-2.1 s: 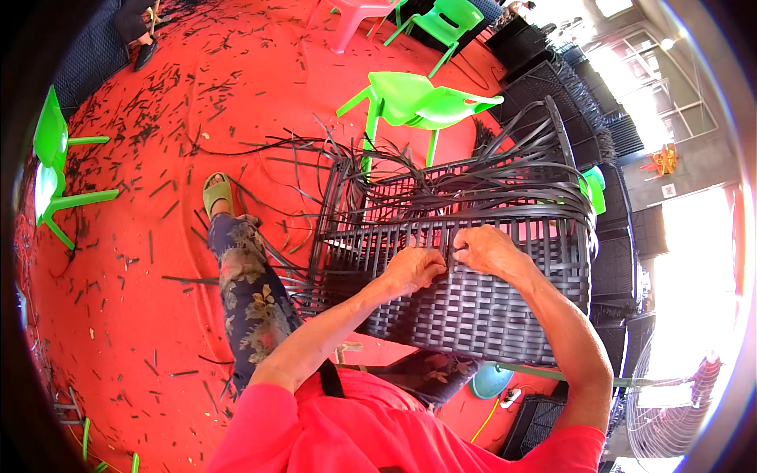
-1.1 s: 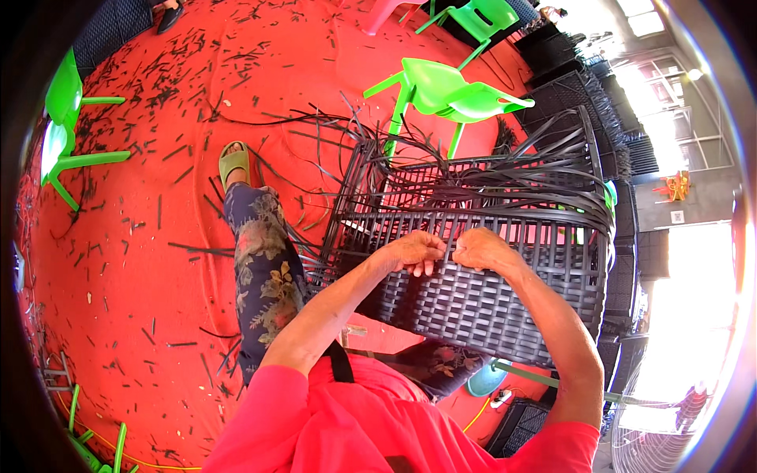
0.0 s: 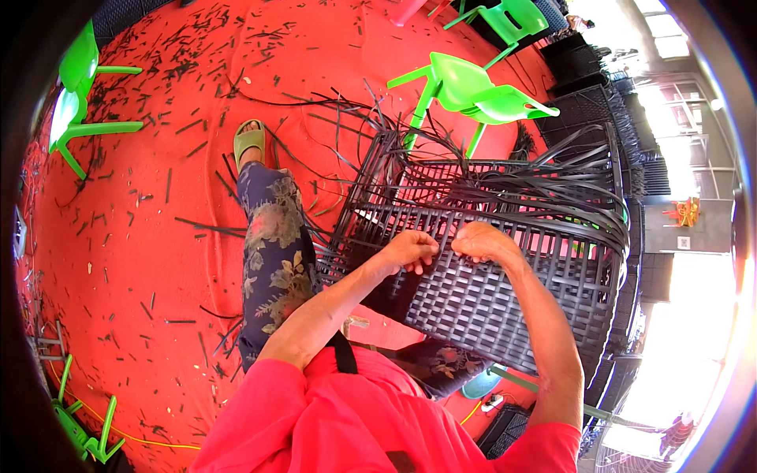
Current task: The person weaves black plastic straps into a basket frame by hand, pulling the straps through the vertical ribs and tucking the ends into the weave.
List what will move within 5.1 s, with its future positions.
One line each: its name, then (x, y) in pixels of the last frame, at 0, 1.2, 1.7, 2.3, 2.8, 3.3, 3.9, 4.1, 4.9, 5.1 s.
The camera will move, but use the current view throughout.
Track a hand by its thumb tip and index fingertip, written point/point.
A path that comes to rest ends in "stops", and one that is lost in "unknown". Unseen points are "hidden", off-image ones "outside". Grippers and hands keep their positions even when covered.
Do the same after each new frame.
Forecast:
black woven basket frame: (487, 246) (486, 241) (482, 243) (483, 245) (483, 244) (498, 252) (504, 254) (507, 257) (506, 259) (513, 259)
black plastic strap: (445, 247) (430, 244) (418, 243) (425, 242) (424, 238) (334, 233) (404, 242) (402, 248) (393, 251) (404, 251)
left hand: (436, 248)/(437, 250) (419, 243)/(413, 250) (414, 236)/(410, 243) (420, 242)/(424, 248) (421, 235)/(414, 243) (316, 209)/(315, 213) (397, 247)/(397, 238) (398, 250)/(390, 246) (387, 258)/(383, 249) (400, 251)/(389, 253)
right hand: (455, 247)/(463, 256) (451, 243)/(459, 248) (424, 246)/(432, 253) (432, 243)/(443, 251) (431, 241)/(438, 238) (585, 327)/(601, 295) (588, 332)/(600, 297) (589, 330)/(602, 295) (593, 325)/(613, 290) (594, 325)/(613, 289)

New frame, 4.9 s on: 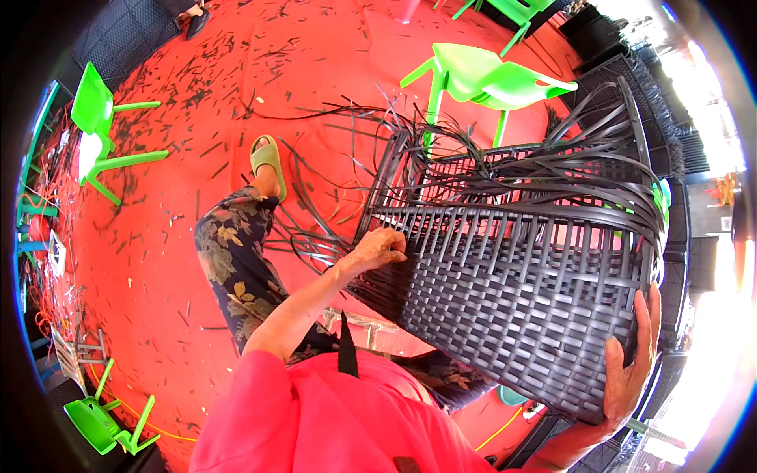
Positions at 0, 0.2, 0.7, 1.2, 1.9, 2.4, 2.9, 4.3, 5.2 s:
black woven basket frame: (518, 258) (524, 258) (546, 245) (529, 220) (569, 230) (548, 206) (584, 219) (601, 244) (609, 237)
left hand: (402, 261)/(398, 252) (411, 255)/(401, 257) (376, 245)/(368, 248) (359, 239)/(352, 243) (332, 151)/(340, 143) (431, 158)/(427, 149) (502, 211)/(541, 180) (588, 258)/(610, 262) (602, 265)/(594, 255)
right hand: (613, 340)/(642, 294) (613, 340)/(641, 293) (607, 355)/(646, 293) (624, 325)/(642, 285) (614, 305)/(632, 288) (552, 217)/(558, 194) (644, 297)/(644, 279) (569, 276)/(601, 261) (595, 287)/(584, 283)

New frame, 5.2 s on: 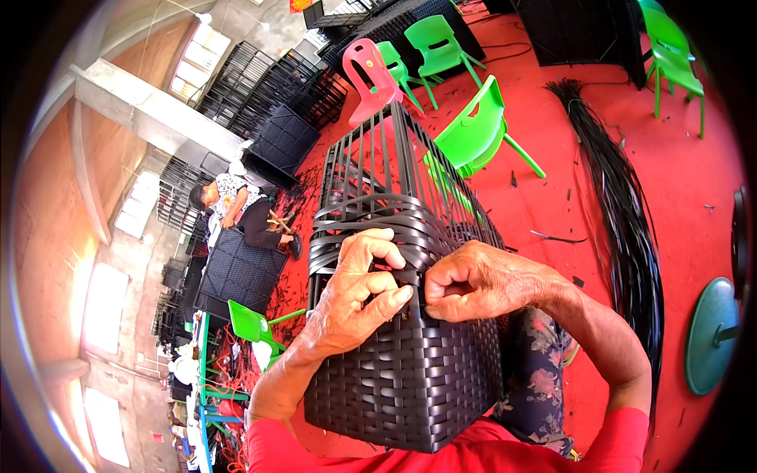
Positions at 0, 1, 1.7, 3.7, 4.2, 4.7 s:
black woven basket frame: (402, 278) (387, 291) (362, 301) (453, 292) (481, 289) (498, 284)
left hand: (411, 299)/(391, 302) (408, 303)/(388, 296) (369, 311)/(362, 307) (464, 355)/(445, 321) (476, 345)/(479, 335) (469, 325)/(477, 325)
right hand: (436, 312)/(444, 310) (443, 327)/(437, 305) (428, 314)/(427, 298) (519, 300)/(541, 222) (521, 290)/(551, 213) (521, 285)/(555, 217)

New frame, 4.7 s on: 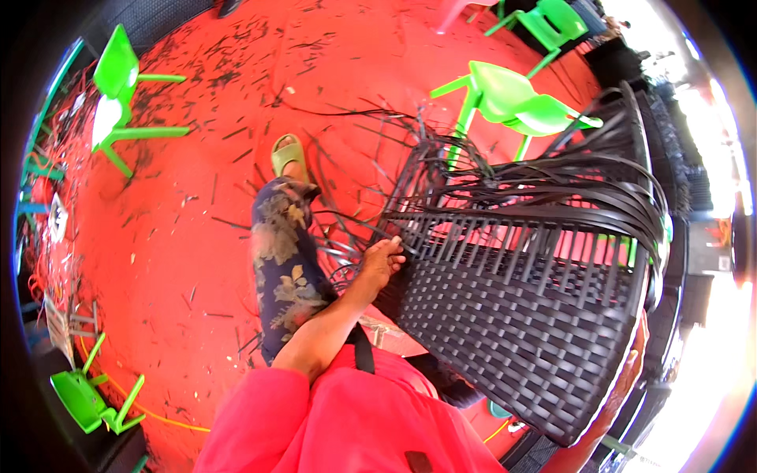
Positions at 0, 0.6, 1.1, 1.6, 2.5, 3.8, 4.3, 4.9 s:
black woven basket frame: (520, 263) (556, 260) (559, 232) (626, 231) (646, 251) (640, 268) (642, 265) (643, 284)
left hand: (396, 237)/(398, 241) (392, 245)/(392, 260) (390, 239)/(387, 259) (560, 365)/(578, 262) (633, 291)/(655, 281) (637, 274)/(658, 272) (652, 245)/(669, 246) unknown
right hand: (635, 344)/(636, 306) (653, 351)/(652, 308) (638, 345)/(650, 296) (606, 370)/(638, 291) (609, 299)/(621, 277) (594, 312)/(629, 297) (607, 313)/(624, 295) unknown

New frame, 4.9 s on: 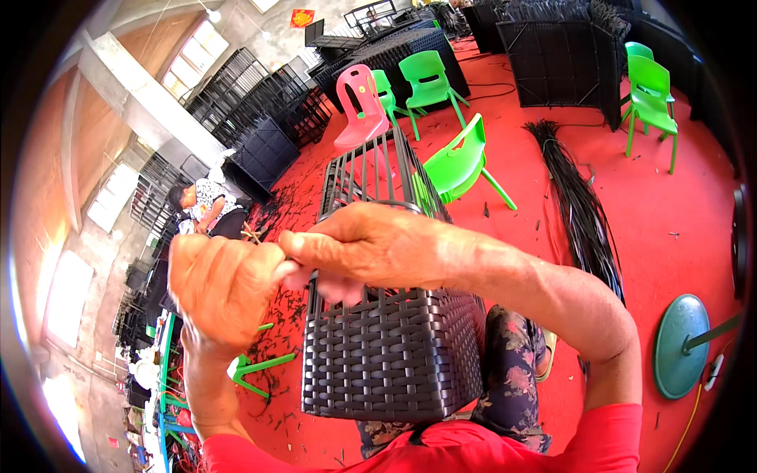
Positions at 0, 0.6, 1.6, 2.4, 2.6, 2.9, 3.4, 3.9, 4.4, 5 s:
black woven basket frame: (388, 296) (388, 296) (388, 296) (388, 296) (388, 296) (388, 296) (363, 301) (361, 305) (347, 310) (356, 308)
black plastic strap: (287, 260) (278, 281) (318, 237) (344, 263) (357, 269) (373, 271) (425, 273) (420, 281) (361, 284) (375, 279)
left hand: (288, 267)/(271, 254) (221, 326)/(223, 332) (267, 286)/(264, 278) (272, 291)/(273, 277) (332, 282)/(334, 260) (332, 278)/(334, 257) (388, 288)/(386, 278) (395, 284)/(393, 278) (347, 292)/(350, 286) (363, 285)/(365, 281)
right hand: (294, 253)/(319, 285) (445, 152)/(440, 186) (404, 208)/(382, 191) (487, 172)/(469, 151) (364, 269)/(363, 271) (410, 266)/(415, 280) (457, 269)/(451, 263) (444, 278)/(442, 272) (369, 288)/(388, 291) (381, 277)/(399, 275)

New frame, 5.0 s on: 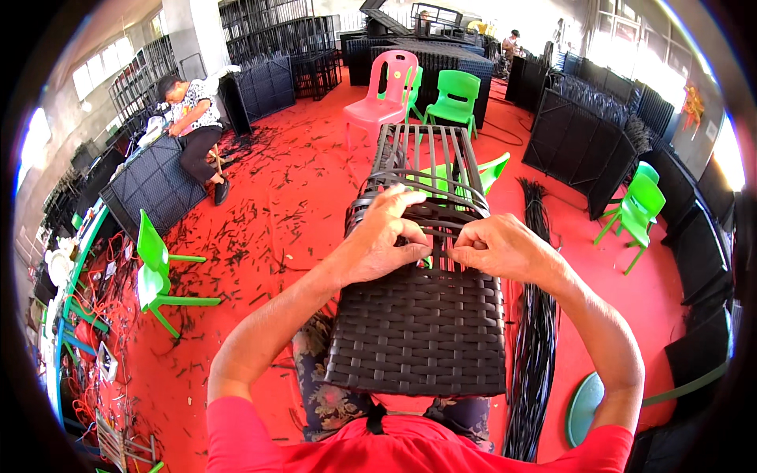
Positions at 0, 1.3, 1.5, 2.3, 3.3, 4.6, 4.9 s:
black woven basket frame: (420, 272) (412, 262) (396, 257) (400, 255) (395, 259) (386, 266) (395, 272)
black plastic strap: (439, 251) (367, 248) (352, 245) (393, 255) (395, 255) (385, 251) (403, 256)
left hand: (421, 252)/(419, 249) (335, 232)/(345, 240) (322, 232)/(333, 240) (369, 263)/(369, 243) (365, 268)/(371, 245) (368, 242)/(364, 252) (379, 240)/(377, 260)
right hand: (456, 250)/(464, 255) (394, 239)/(393, 242) (374, 241)/(375, 244) (402, 254)/(413, 270) (409, 255)/(421, 268) (394, 258)/(408, 254) (421, 263)/(424, 254)

